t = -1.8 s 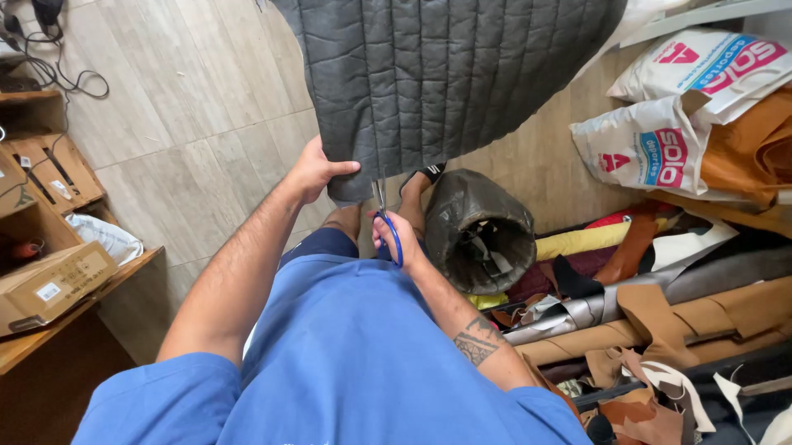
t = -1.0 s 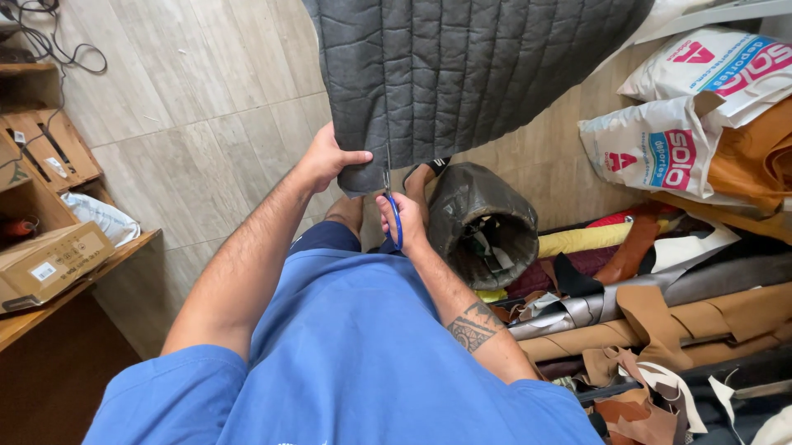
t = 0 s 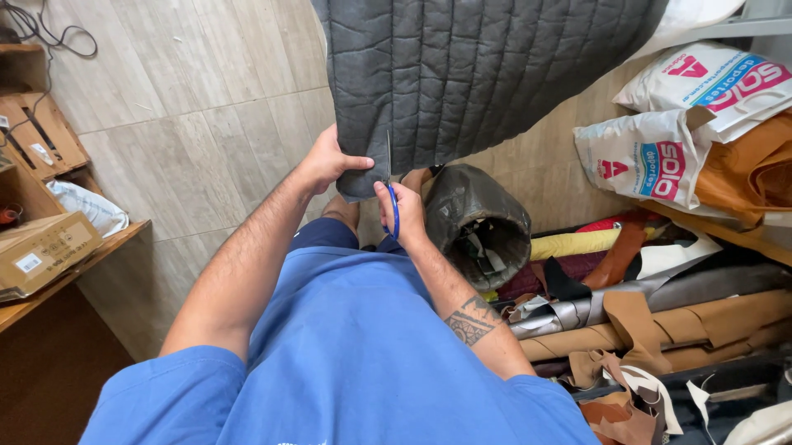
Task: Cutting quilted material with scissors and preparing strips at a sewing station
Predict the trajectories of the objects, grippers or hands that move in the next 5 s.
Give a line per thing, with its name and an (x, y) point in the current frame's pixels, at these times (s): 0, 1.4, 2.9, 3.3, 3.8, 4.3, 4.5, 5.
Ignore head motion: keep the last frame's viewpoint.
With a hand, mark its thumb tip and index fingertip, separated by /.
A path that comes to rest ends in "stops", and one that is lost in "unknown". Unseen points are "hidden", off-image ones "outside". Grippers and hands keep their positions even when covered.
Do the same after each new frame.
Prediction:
blue-handled scissors: (391, 188) (382, 122) (378, 27) outside outside outside outside outside
large dark quilted fabric sheet: (470, 72) (471, 20) outside outside outside outside outside outside
left hand: (381, 164)/(368, 131) (371, 165)/(364, 133) (352, 166)/(345, 148) (349, 172)/(342, 154) (350, 176)/(342, 158) (354, 181)/(346, 163) stops
right hand: (376, 183)/(382, 214) (365, 113)/(372, 141) (355, 18)/(363, 62) outside/(362, 31) outside outside outside outside

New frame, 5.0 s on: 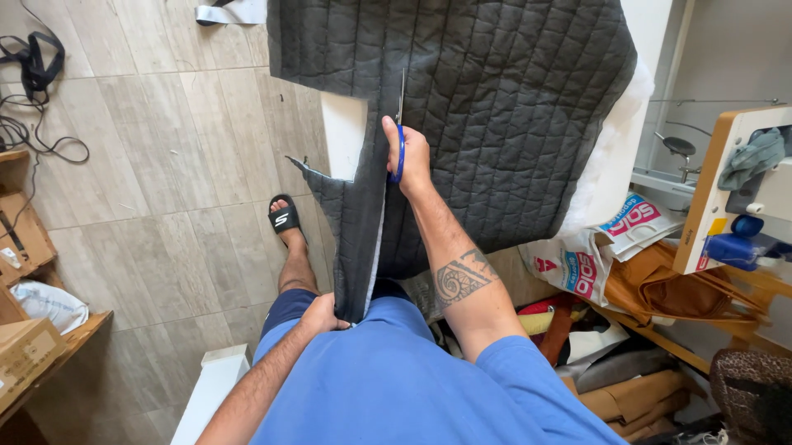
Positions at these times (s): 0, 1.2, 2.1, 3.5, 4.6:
blue-handled scissors: (400, 129) (436, 360) (436, 377) (445, 332) (446, 333)
large dark quilted fabric sheet: (476, 121) (477, 179) (469, 249) (460, 249) (454, 254)
left hand: (352, 326)/(345, 308) (379, 285)/(366, 256) (398, 320)/(389, 312) (408, 319)/(406, 306) (405, 318)/(399, 316)
right hand: (383, 120)/(384, 149) (428, 354)/(419, 350) (430, 383)/(424, 382) (422, 335)/(434, 320) (424, 327)/(439, 319)

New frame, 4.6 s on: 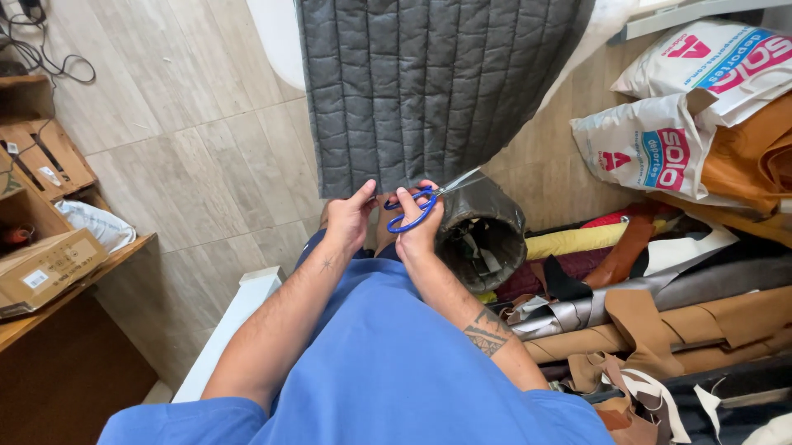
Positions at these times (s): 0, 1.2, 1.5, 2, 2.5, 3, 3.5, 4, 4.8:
blue-handled scissors: (431, 198) (388, 217) (387, 207) (388, 186) (387, 167) (385, 146) (384, 144) (383, 124) (387, 105)
large dark quilted fabric sheet: (433, 87) (434, 85) (434, 82) (436, 80) (438, 57) (435, 32) (436, 3) outside outside
dark quilted fabric strip: hidden hidden hidden hidden hidden (342, 131) (339, 118) stops
left hand: (377, 180)/(370, 180) (379, 180)/(372, 189) (382, 179)/(375, 188) (375, 180)/(365, 191) (378, 175)/(365, 188) (378, 174)/(365, 178) (368, 170)/(355, 173) (363, 167)/(350, 171) (359, 162)/(349, 161)
right hand: (399, 189)/(422, 181) (371, 213)/(380, 242) (371, 206)/(379, 237) (371, 182)/(377, 211) (373, 162)/(380, 186) (369, 142)/(377, 169) (371, 140)/(377, 167) (370, 118)/(378, 145) (374, 97)/(382, 127)

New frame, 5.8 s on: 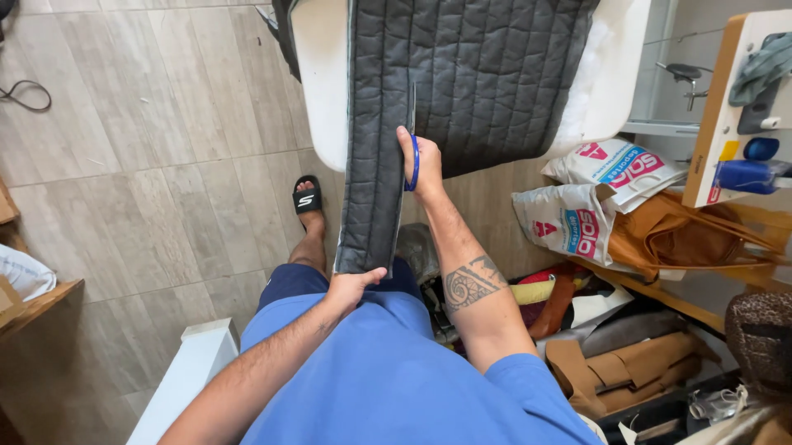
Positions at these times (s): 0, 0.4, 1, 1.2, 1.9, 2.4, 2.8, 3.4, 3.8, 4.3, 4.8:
blue-handled scissors: (412, 138) (416, 112) (421, 71) (426, 66) (413, 43) (413, 35) (427, 36) outside outside outside outside
large dark quilted fabric sheet: (483, 77) (492, 54) (488, 19) (492, 16) outside outside outside stops
dark quilted fabric strip: (375, 173) (368, 167) (359, 159) (364, 162) (356, 162) (355, 162) (370, 100) (385, 86) (390, 86) stops
left hand: (390, 271)/(380, 273) (380, 272)/(369, 271) (384, 275)/(363, 259) (384, 279)/(365, 267) (374, 280)/(354, 266) (372, 275)/(350, 260) (420, 156)/(404, 107) (420, 145)/(415, 100) (419, 140)/(415, 97) stops
right hand: (399, 129)/(401, 156) (401, 104)/(401, 134) (408, 62)/(412, 95) (412, 53)/(419, 88) (400, 34)/(407, 72) (400, 26)/(403, 67) (414, 27)/(414, 55) (451, 4)/(461, 3) (456, 7)/(468, 9) (441, 1)/outside outside

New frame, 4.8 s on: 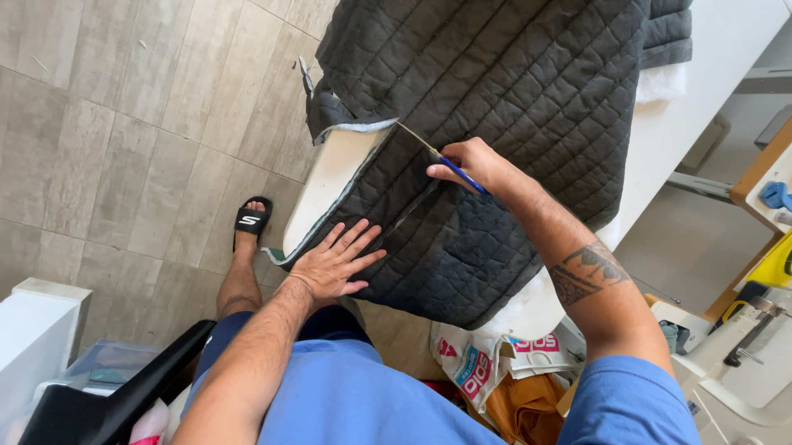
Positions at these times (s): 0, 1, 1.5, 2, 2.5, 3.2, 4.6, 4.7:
blue-handled scissors: (444, 161) (409, 414) outside (366, 441) (358, 430) outside outside outside
large dark quilted fabric sheet: (501, 130) (501, 130) (501, 130) (501, 130) (419, 302) (401, 330) (405, 358) (406, 359)
dark quilted fabric strip: (377, 198) (364, 190) (498, 174) (460, 163) hidden hidden hidden hidden
left hand: (372, 282)/(388, 249) (337, 259)/(350, 257) (487, 258)/(518, 248) (335, 307)/(329, 270) (322, 388)/(325, 368) (316, 391)/(319, 374) stops
right hand: (429, 172)/(444, 172) (408, 403)/(394, 405) outside/(313, 444) (362, 436)/(354, 429) (353, 426)/(344, 421) outside outside/(293, 439) outside/(293, 439)

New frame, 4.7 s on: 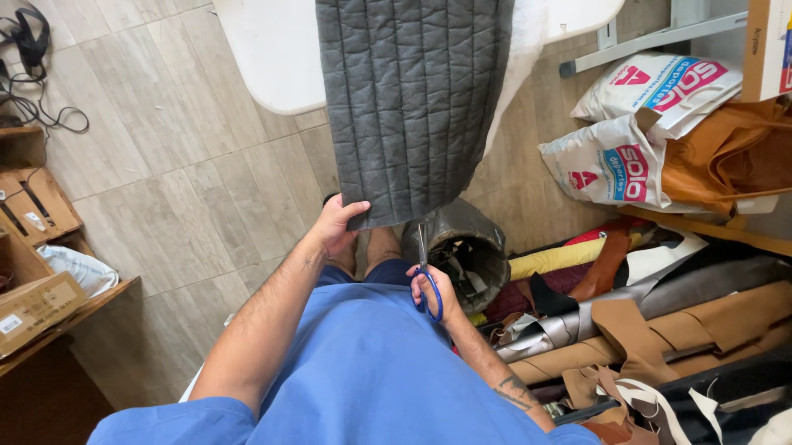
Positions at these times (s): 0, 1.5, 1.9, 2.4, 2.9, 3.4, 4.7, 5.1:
blue-handled scissors: (423, 269) (487, 249) (495, 212) (597, 338) (421, 217) outside (430, 192) (427, 177)
large dark quilted fabric sheet: (412, 99) outside outside outside (356, 10) outside (380, 21) (395, 20)
dark quilted fabric strip: hidden outside (435, 74) (470, 245) (366, 238) (370, 98) (383, 101) (380, 102)
left hand: (372, 204)/(371, 193) outside (448, 192)/(425, 170) (356, 147)/(338, 122) (366, 187)/(366, 172) (376, 199)/(373, 182) (355, 183)/(361, 177) (371, 197)/(368, 181)
right hand: (418, 270)/(408, 274) (483, 246)/(472, 247) (468, 195)/(484, 185) (564, 341)/(567, 310) (436, 221)/(399, 193) outside (409, 196)/(423, 184) (408, 178)/(422, 166)

